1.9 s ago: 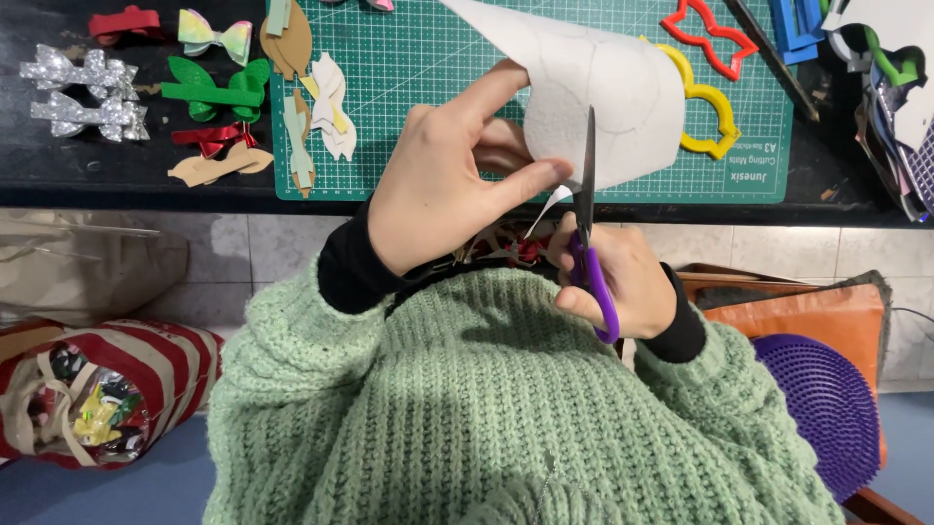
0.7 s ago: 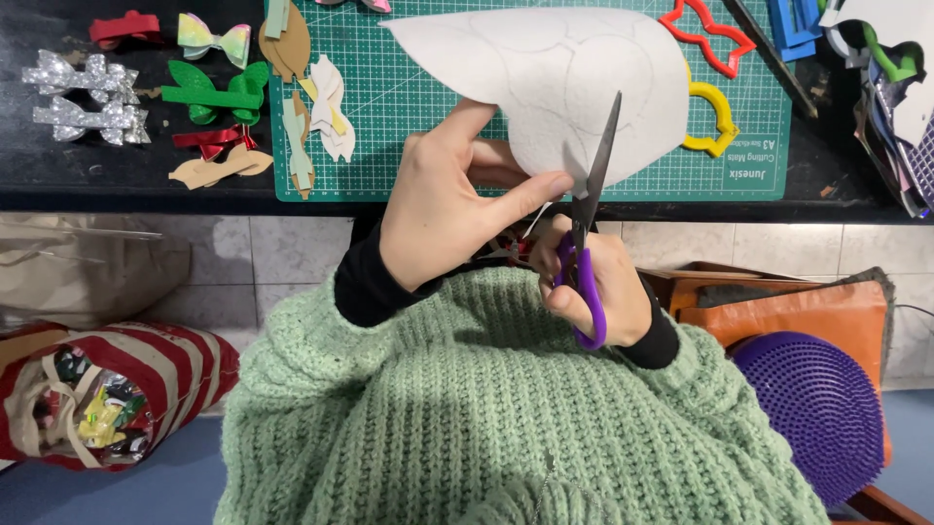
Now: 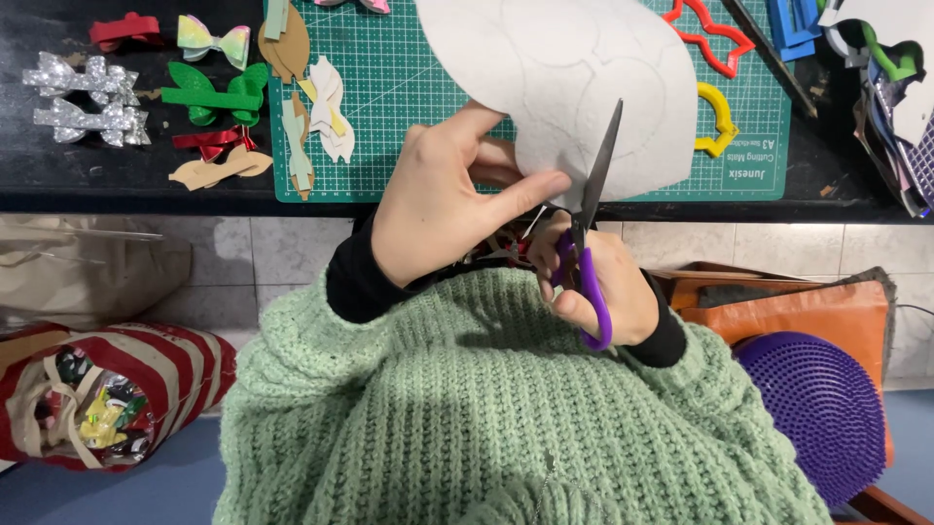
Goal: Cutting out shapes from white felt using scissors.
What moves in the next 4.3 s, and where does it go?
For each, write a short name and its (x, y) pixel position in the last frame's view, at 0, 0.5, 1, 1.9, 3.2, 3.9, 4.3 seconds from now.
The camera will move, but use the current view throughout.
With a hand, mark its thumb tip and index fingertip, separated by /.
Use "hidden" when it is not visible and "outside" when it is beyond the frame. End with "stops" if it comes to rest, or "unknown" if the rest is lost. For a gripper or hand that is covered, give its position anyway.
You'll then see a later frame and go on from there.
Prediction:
purple-handled scissors: (584, 233) (585, 233) (587, 233) (590, 233) (595, 231) (598, 238) (603, 232)
white felt sheet with traced outlines: (584, 88) (581, 87) (584, 94) (589, 102) (610, 107) (617, 116) (627, 112)
left hand: (558, 183)/(544, 106) (554, 180)/(545, 94) (559, 183)/(551, 106) (557, 173)/(551, 97) (569, 177)/(574, 98) (568, 188)/(557, 125) (576, 183)/(591, 110)
right hand: (561, 305)/(557, 271) (555, 305)/(570, 280) (564, 310)/(572, 279) (565, 309)/(580, 283) (582, 312)/(586, 281) (582, 316)/(595, 286) (595, 317)/(599, 280)

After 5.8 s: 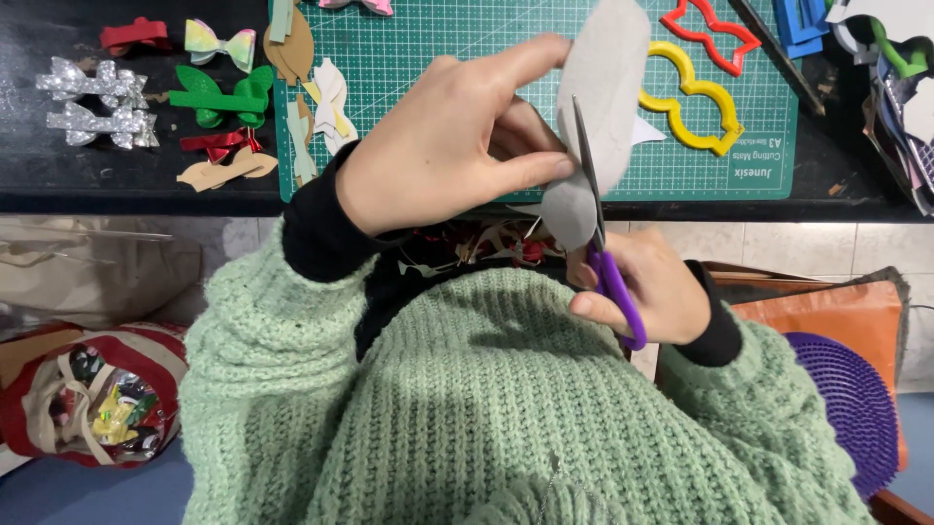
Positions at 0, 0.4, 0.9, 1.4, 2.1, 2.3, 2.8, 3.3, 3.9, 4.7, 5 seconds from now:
purple-handled scissors: (598, 236) (584, 233) (602, 202) (602, 191) (601, 198) (612, 192) (617, 182) (616, 180) (629, 188) (621, 188) (616, 195)
white felt sheet with traced outlines: (604, 99) (614, 124) (620, 109) (628, 115) (650, 107) (662, 102) (645, 95) (649, 93) (666, 112) stops
left hand: (565, 169)/(583, 75) (572, 165)/(558, 143) (583, 175)/(580, 168) (583, 178)/(578, 171) (590, 137)/(576, 149) (591, 149)/(592, 147) (584, 158)/(594, 141) (580, 154)/(597, 128) (592, 168)/(604, 151) (586, 150)/(602, 142) (588, 150)/(594, 148)
right hand: (572, 311)/(596, 285) (538, 296)/(567, 275) (554, 296)/(563, 277) (556, 293)/(569, 271) (551, 292)/(565, 269) (560, 299)/(568, 268) (569, 301)/(545, 246) (575, 300)/(563, 269) (591, 309)/(560, 247) (588, 297)/(569, 259) (587, 298)/(575, 266)

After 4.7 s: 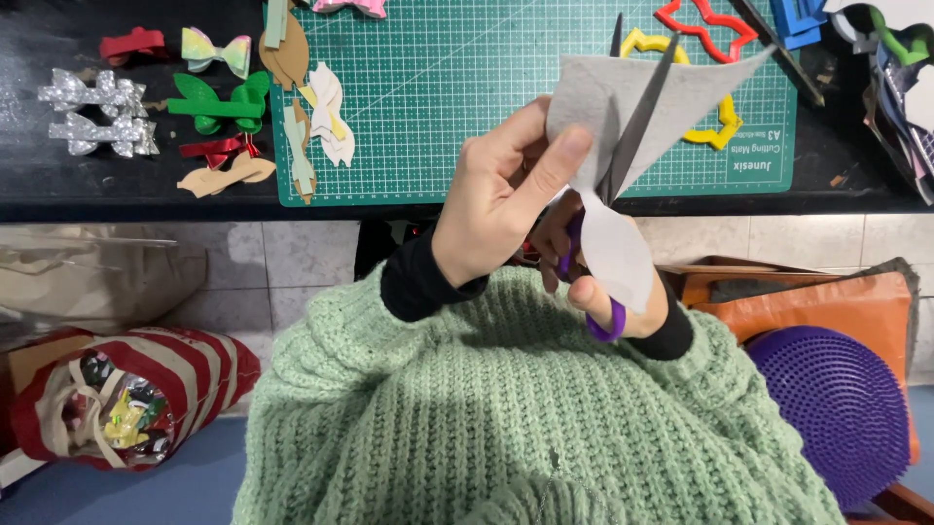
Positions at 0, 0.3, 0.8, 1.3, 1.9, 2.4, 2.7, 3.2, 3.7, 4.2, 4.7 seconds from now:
purple-handled scissors: (610, 182) (606, 190) (606, 192) (607, 195) (607, 197) (604, 198) (605, 198) (608, 201) (612, 204) (616, 201) (617, 188)
white felt sheet with traced outlines: (645, 105) (648, 108) (654, 117) (661, 140) (654, 154) (649, 166) (644, 166) (639, 172) stops
left hand: (573, 145)/(590, 137) (575, 145)/(582, 142) (573, 145)/(587, 144) (573, 155)/(595, 147) (581, 143)/(571, 160) (578, 147)/(568, 168) (581, 142)/(574, 168) (587, 152)/(583, 165) (587, 159)/(568, 175) (588, 165)/(576, 183) (595, 163)/(583, 183)
right hand: (578, 292)/(562, 254) (578, 293)/(568, 262) (583, 296)/(573, 272) (593, 297)/(581, 274) (589, 291)/(561, 263) (582, 289)/(568, 271) (575, 289)/(567, 257) (593, 297)/(577, 277) (602, 300)/(581, 269) (597, 291)/(567, 246) (587, 284)/(569, 247)

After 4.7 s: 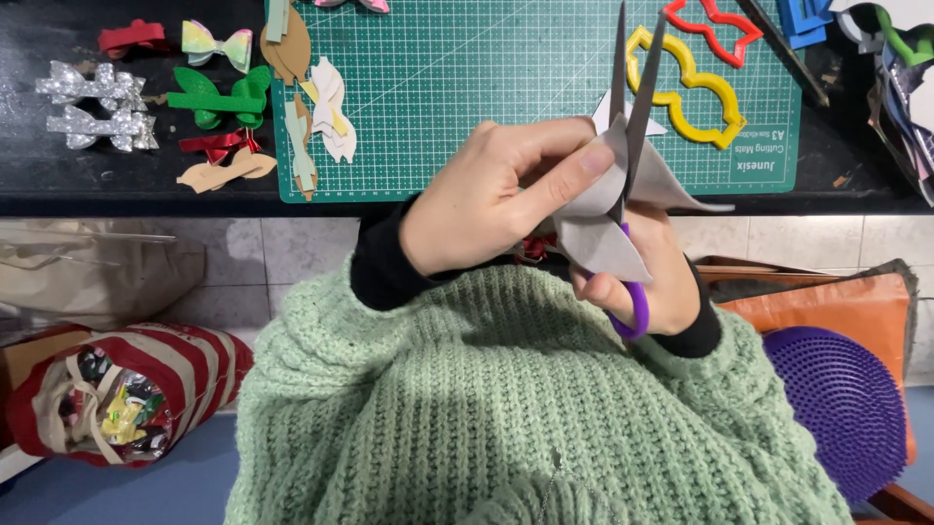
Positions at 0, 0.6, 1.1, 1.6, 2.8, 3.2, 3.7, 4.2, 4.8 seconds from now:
purple-handled scissors: (623, 190) (591, 98) (692, 146) (582, 269) (552, 305) (654, 274) (704, 254) (699, 251) (703, 246)
white felt sheet with traced outlines: (651, 178) (621, 79) (574, 127) stops
white felt bow cutout: hidden (570, 79) (507, 177) (515, 235) (486, 285) (506, 195) hidden hidden hidden
left hand: (603, 164)/(589, 184) (563, 48)/(565, 60) (509, 179)/(517, 169) (535, 225)/(543, 228) (496, 275)/(503, 280) (510, 147)/(508, 149) (509, 11)/(492, 29) (483, 13)/(455, 21) (496, 30)/(454, 32)
right hand: (592, 286)/(573, 248) (558, 141)/(557, 151) (646, 223)/(645, 206) (585, 355)/(597, 314) (552, 366)/(577, 346) (632, 344)/(644, 331) (674, 323)/(674, 309) (670, 320)/(672, 305) (660, 301)/(666, 296)

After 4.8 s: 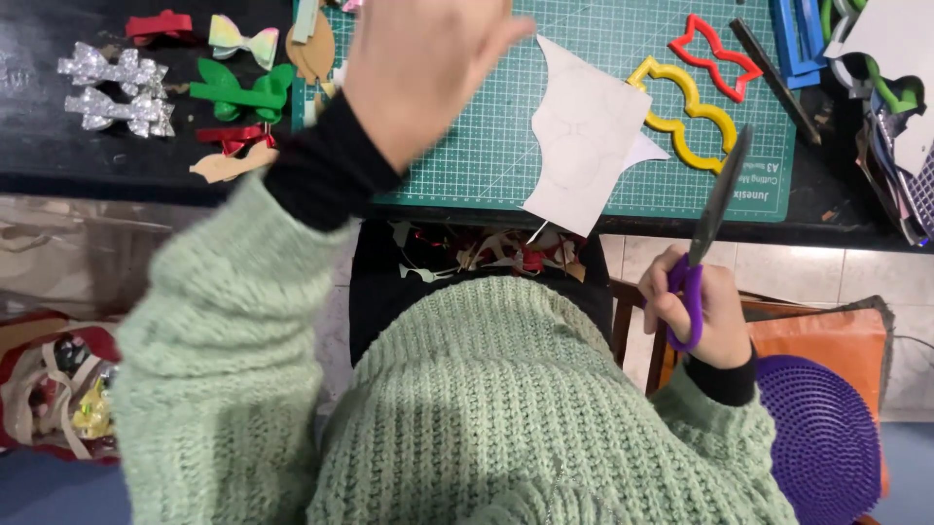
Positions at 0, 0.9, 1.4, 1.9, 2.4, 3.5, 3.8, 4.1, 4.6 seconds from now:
purple-handled scissors: (698, 248) (698, 237) (687, 159) (691, 134) (640, 233) (586, 213) stops
white felt sheet with traced outlines: (584, 134) (598, 131) (558, 122) (545, 127) (535, 77) (546, 88) stops
left hand: (513, 27)/(472, 27) (576, 116)/(589, 52) (578, 118)/(576, 98) (573, 162)/(576, 125) (560, 144)/(546, 100) (567, 154)/(543, 96) (569, 155)/(542, 94) (570, 156)/(543, 94) (562, 156)/(540, 93)
right hand: (655, 298)/(659, 296) (645, 280)/(661, 281) (627, 210)/(617, 199) (611, 174)/(615, 172) (604, 295)/(597, 269) (544, 284)/(565, 254) (543, 283)/(566, 257) stops

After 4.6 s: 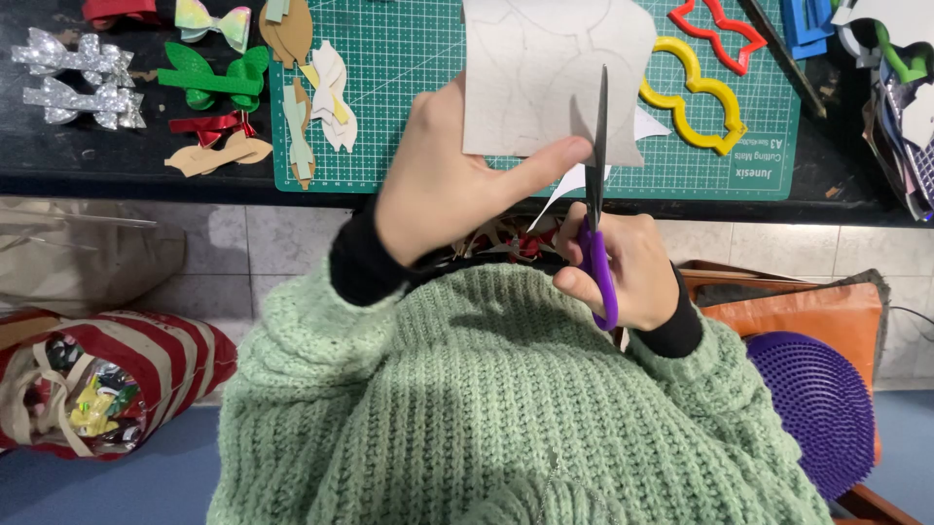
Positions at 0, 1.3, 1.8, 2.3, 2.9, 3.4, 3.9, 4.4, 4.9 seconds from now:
purple-handled scissors: (595, 204) (627, 189) (632, 193) (634, 196) (632, 207) (632, 206) (636, 207) stops
white felt sheet with traced outlines: (553, 76) (542, 91) (540, 87) (538, 92) (538, 85) (544, 85) (553, 89) (564, 94) (580, 99)
left hand: (570, 150)/(546, 83) (599, 161)/(591, 130) (590, 161)/(579, 123) (588, 167)/(580, 125) (570, 173)/(561, 120) (573, 164)/(557, 104) (573, 175)/(553, 98) (574, 171)/(551, 53) (579, 168)/(559, 31)
right hand: (552, 281)/(576, 257) (595, 277)/(566, 236) (596, 280)/(584, 257) (611, 285)/(590, 250) (601, 288)/(607, 272) (600, 294)/(607, 272) (609, 293)/(609, 267) (605, 302)/(618, 275) (612, 297)/(615, 269)

